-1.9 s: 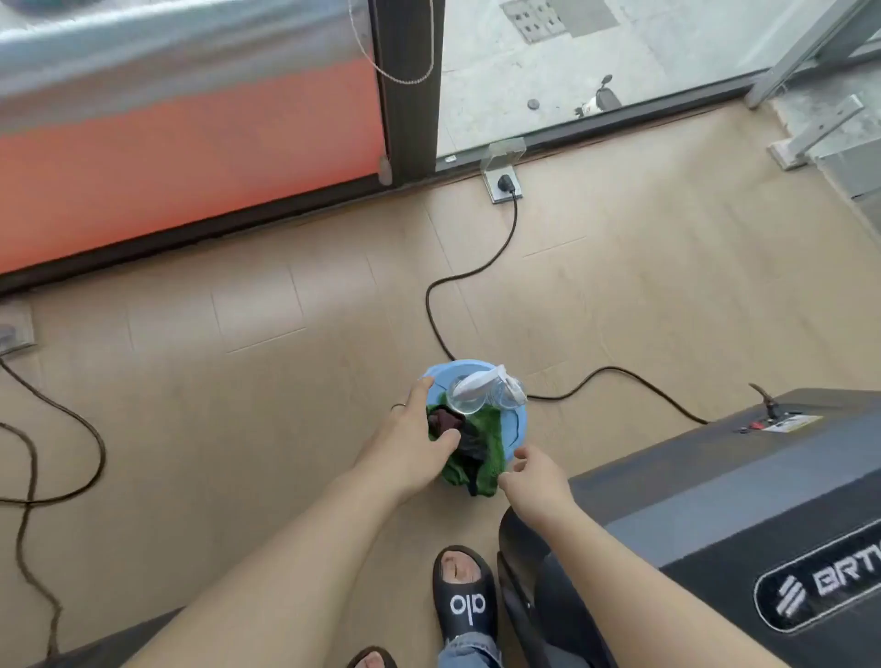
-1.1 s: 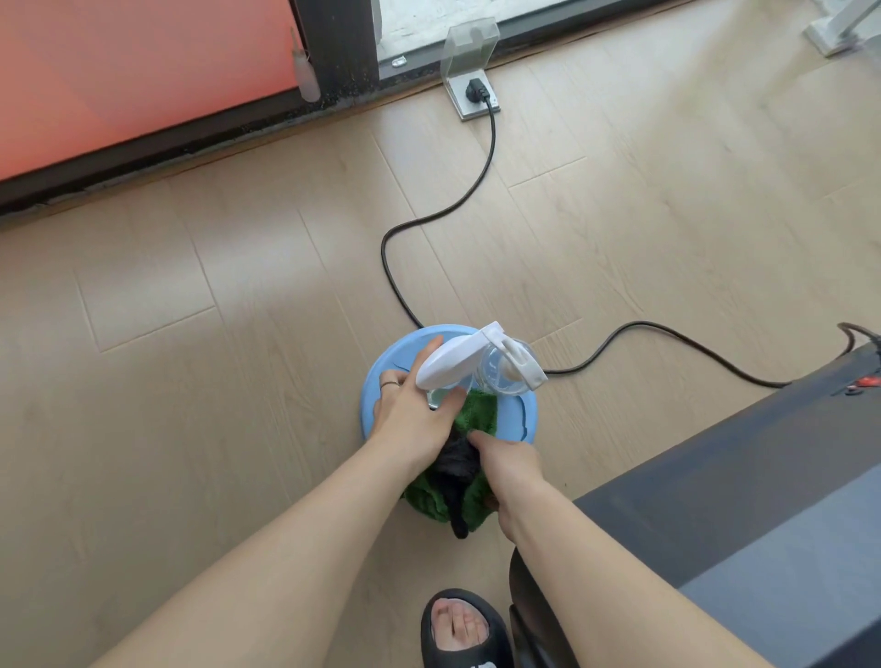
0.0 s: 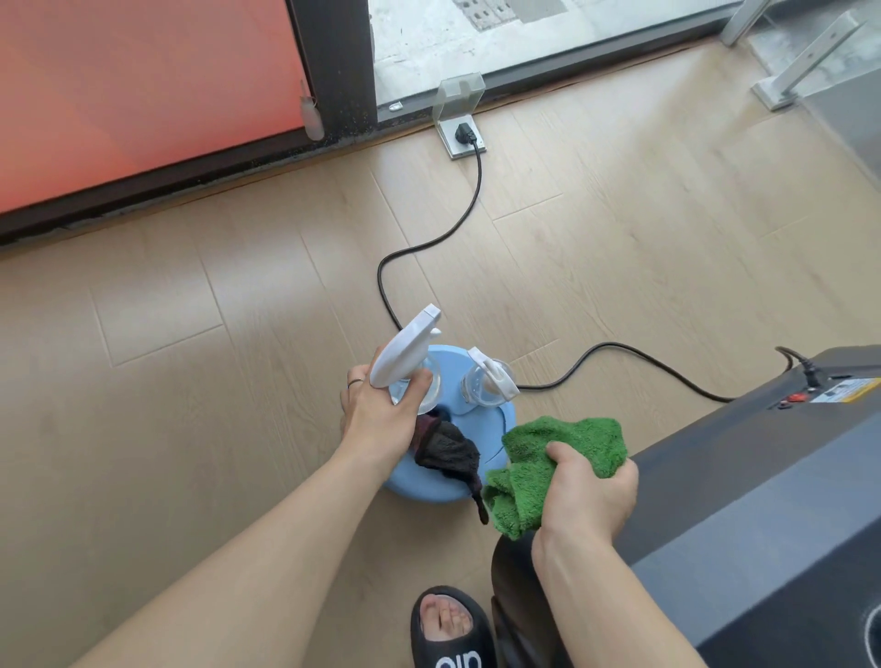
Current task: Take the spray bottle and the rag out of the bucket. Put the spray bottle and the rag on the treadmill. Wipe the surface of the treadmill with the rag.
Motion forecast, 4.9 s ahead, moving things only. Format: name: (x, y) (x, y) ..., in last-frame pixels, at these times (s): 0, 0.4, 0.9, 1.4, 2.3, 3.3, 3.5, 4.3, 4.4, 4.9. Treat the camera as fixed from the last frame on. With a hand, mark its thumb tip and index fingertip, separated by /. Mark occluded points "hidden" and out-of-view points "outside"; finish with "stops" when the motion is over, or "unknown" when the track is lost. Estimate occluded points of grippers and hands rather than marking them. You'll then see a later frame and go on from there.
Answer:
clear spray bottle with large white trigger head: (412, 369) (177, 487) hidden hidden hidden hidden hidden hidden hidden hidden
green rag: (548, 468) (404, 570) hidden hidden hidden hidden hidden outside outside outside
left hand: (425, 366)/(406, 373) (270, 424)/(244, 398) unknown
right hand: (555, 445)/(582, 445) (415, 498)/(455, 468) unknown

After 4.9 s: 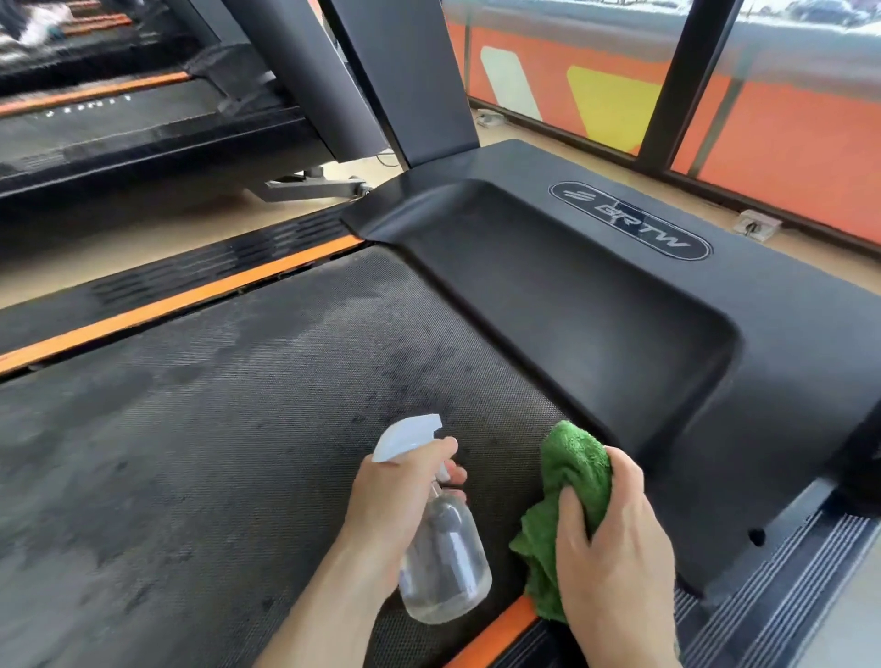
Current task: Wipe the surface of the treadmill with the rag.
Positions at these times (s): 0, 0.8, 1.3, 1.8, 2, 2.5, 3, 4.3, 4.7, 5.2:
clear spray bottle with large white trigger head: (436, 526) (418, 535) (416, 536) (344, 530) (352, 530) (345, 518) (349, 501) (351, 522) stops
green rag: (563, 512) (550, 519) (515, 441) (572, 492) (550, 502) (535, 494) (463, 364) (476, 505) (476, 506) (479, 526)
left hand: (456, 442)/(455, 463) (434, 451)/(435, 484) (425, 451)/(429, 483) (396, 442)/(382, 463) (397, 446)/(357, 484) (396, 437)/(360, 469) (387, 437)/(381, 441) (390, 442)/(379, 462) (394, 445)/(384, 458) (401, 452)/(395, 443)
right hand: (561, 494)/(593, 451) (543, 500)/(568, 449) (514, 421)/(527, 379) (587, 464)/(587, 411) (560, 495)/(560, 437) (497, 515)/(515, 445) (440, 342)/(455, 339) (457, 506)/(471, 499) (452, 492)/(467, 489) (458, 518)/(469, 512)

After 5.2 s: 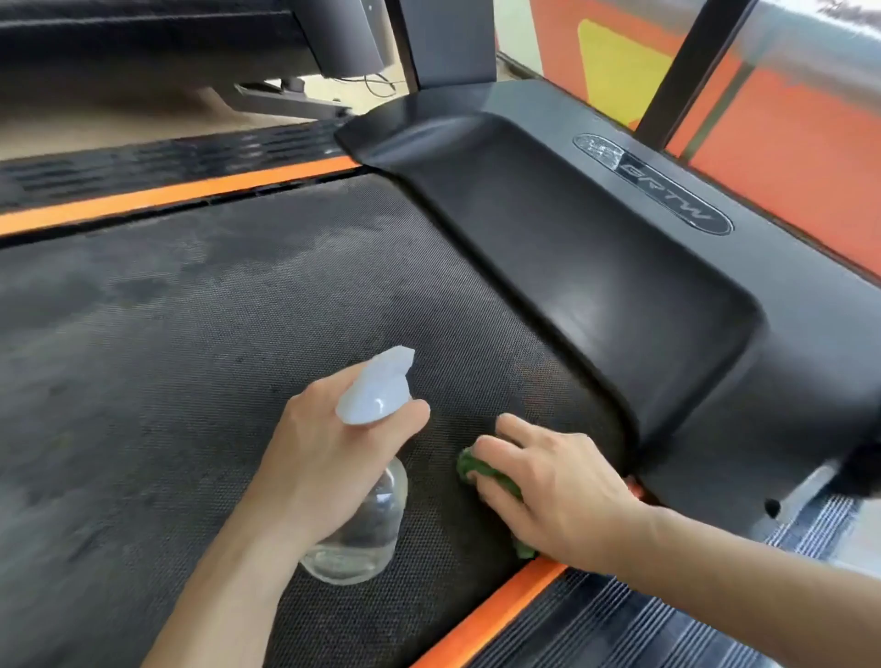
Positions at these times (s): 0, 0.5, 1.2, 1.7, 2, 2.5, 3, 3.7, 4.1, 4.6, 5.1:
clear spray bottle with large white trigger head: (362, 479) (376, 483) (380, 482) (357, 478) (363, 476) (356, 478) (369, 482) (385, 489) (389, 490) (415, 512) (432, 508)
green rag: (496, 485) (525, 484) (505, 456) (510, 456) (507, 331) (503, 340) (534, 387) (544, 489) (536, 514) (570, 545) (576, 553)
left hand: (425, 400)/(419, 389) (448, 409)/(404, 429) (445, 408)/(433, 418) (404, 401)/(402, 415) (411, 403)/(405, 415) (401, 401)/(399, 418) (419, 409)/(409, 426) (441, 422)/(424, 429) (455, 426)/(429, 432) (498, 456)/(456, 457) (515, 458)/(470, 464)
right hand: (474, 475)/(482, 469) (512, 467)/(535, 479) (492, 435)/(511, 436) (489, 452)/(500, 443) (466, 297)/(479, 302) (466, 309)/(480, 315) (515, 355)/(531, 360) (507, 458)/(529, 466) (490, 469)/(511, 485) (524, 496)/(557, 519) (520, 520)/(545, 541)

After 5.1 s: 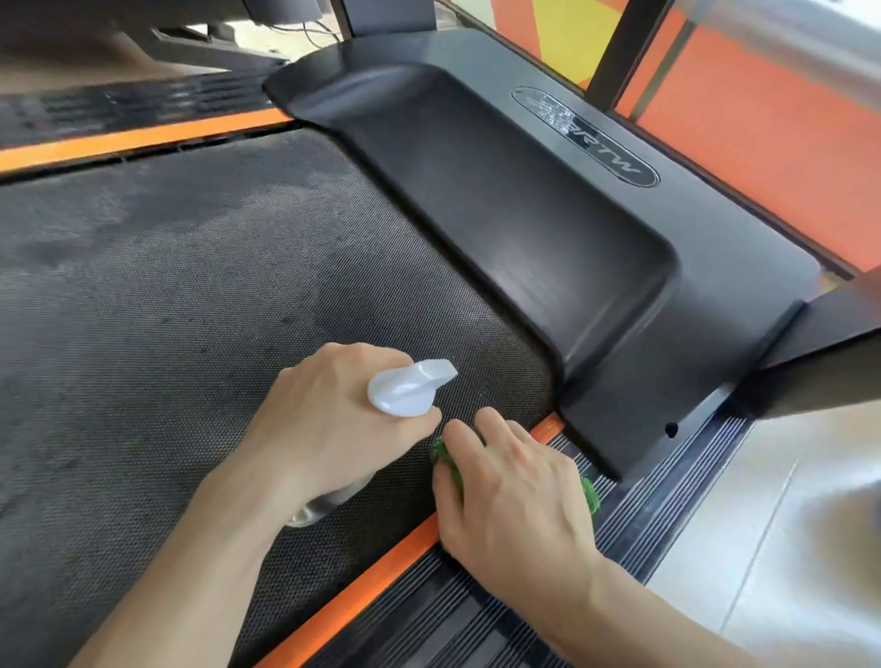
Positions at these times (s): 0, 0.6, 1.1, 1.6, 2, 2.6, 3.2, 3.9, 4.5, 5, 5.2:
clear spray bottle with large white trigger head: (358, 448) (331, 439) (321, 435) (316, 434) (314, 431) (180, 493) (190, 496) (138, 539) (117, 531) (73, 549) (49, 560)
green rag: (496, 479) (545, 362) (572, 375) (562, 390) (504, 380) (395, 453) (349, 467) (369, 498) (396, 381) (330, 407) (247, 484)
left hand: (437, 397)/(396, 405) (407, 389)/(391, 388) (388, 386)/(379, 390) (381, 383)/(373, 386) (375, 380)/(372, 383) (252, 404)/(244, 416) (256, 420)/(258, 419) (234, 452)/(180, 476) (209, 448)/(187, 455) (146, 466)/(147, 451) (132, 483)/(146, 478)
right hand: (447, 455)/(468, 471) (499, 321)/(506, 331) (501, 340)/(514, 350) (478, 353)/(493, 368) (483, 363)/(502, 369) (375, 432)/(399, 445) (339, 448)/(363, 444) (328, 488)/(360, 500) (329, 341)/(351, 350) (292, 388)/(320, 393) (217, 484)/(252, 474)

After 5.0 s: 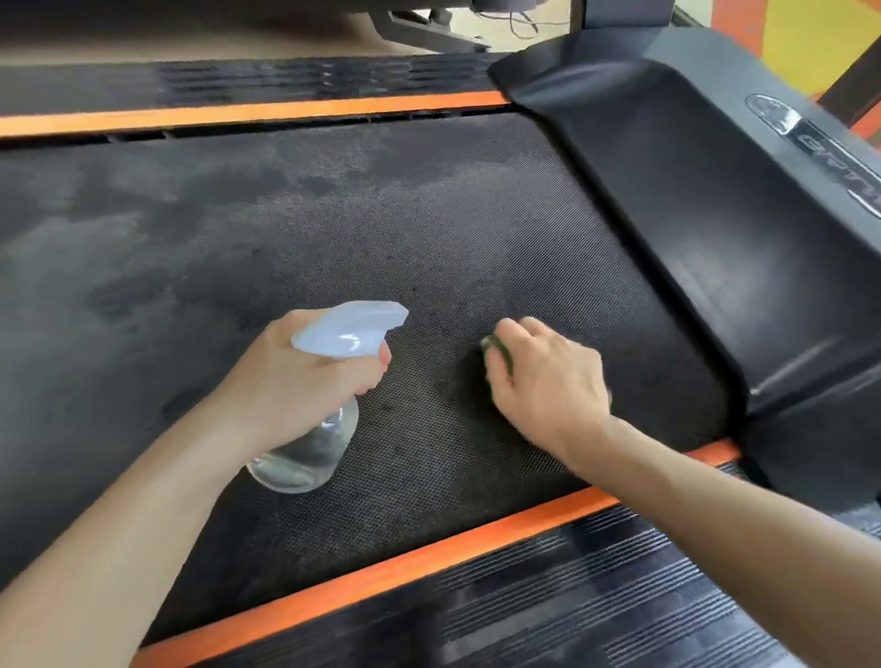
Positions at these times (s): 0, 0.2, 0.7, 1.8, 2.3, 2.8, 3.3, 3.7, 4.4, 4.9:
clear spray bottle with large white trigger head: (321, 406) (323, 405) (304, 430) (245, 533) (242, 526) (259, 518) (248, 520) (240, 511) (245, 489) (242, 482)
green rag: (512, 364) (439, 404) (430, 445) (415, 471) (398, 451) (424, 485) (435, 476) (457, 470) (435, 318) (451, 311)
left hand: (376, 363)/(375, 353) (378, 371)/(389, 371) (355, 397)/(359, 364) (337, 456)/(348, 449) (335, 445)/(348, 392) (341, 450)/(328, 451) (334, 442)/(340, 428) (307, 432)/(280, 456) (291, 408)/(292, 417) (280, 404)/(286, 414)
right hand: (488, 337)/(504, 349) (421, 395)/(441, 398) (366, 438)/(389, 437) (365, 479)/(389, 472) (367, 456)/(391, 447) (401, 476)/(421, 466) (415, 462)/(436, 458) (442, 448)/(463, 450) (417, 305)/(428, 292) (429, 285)/(447, 284)

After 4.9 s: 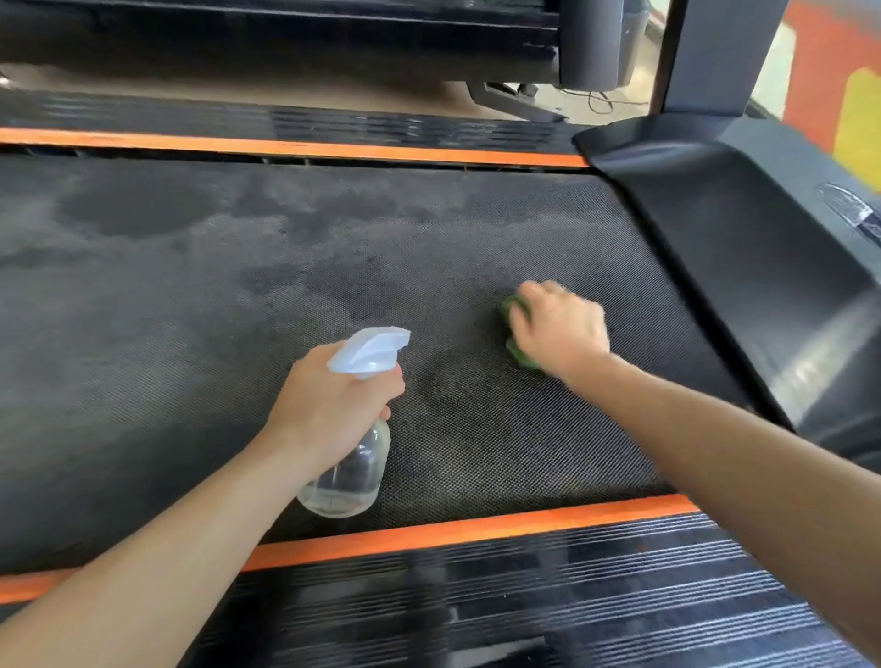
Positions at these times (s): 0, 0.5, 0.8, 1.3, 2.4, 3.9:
green rag: (523, 331) (521, 334) (449, 445) (444, 439) (511, 413) (541, 317)
left hand: (391, 374)/(392, 383) (392, 370)/(392, 377) (389, 367)/(387, 375) (386, 368)/(385, 375) (375, 364)/(375, 364) (395, 372)/(393, 379)
right hand: (509, 305)/(523, 308) (507, 307)/(522, 313) (432, 429)/(444, 424) (424, 422)/(436, 415) (507, 346)/(488, 366) (498, 283)/(510, 285)

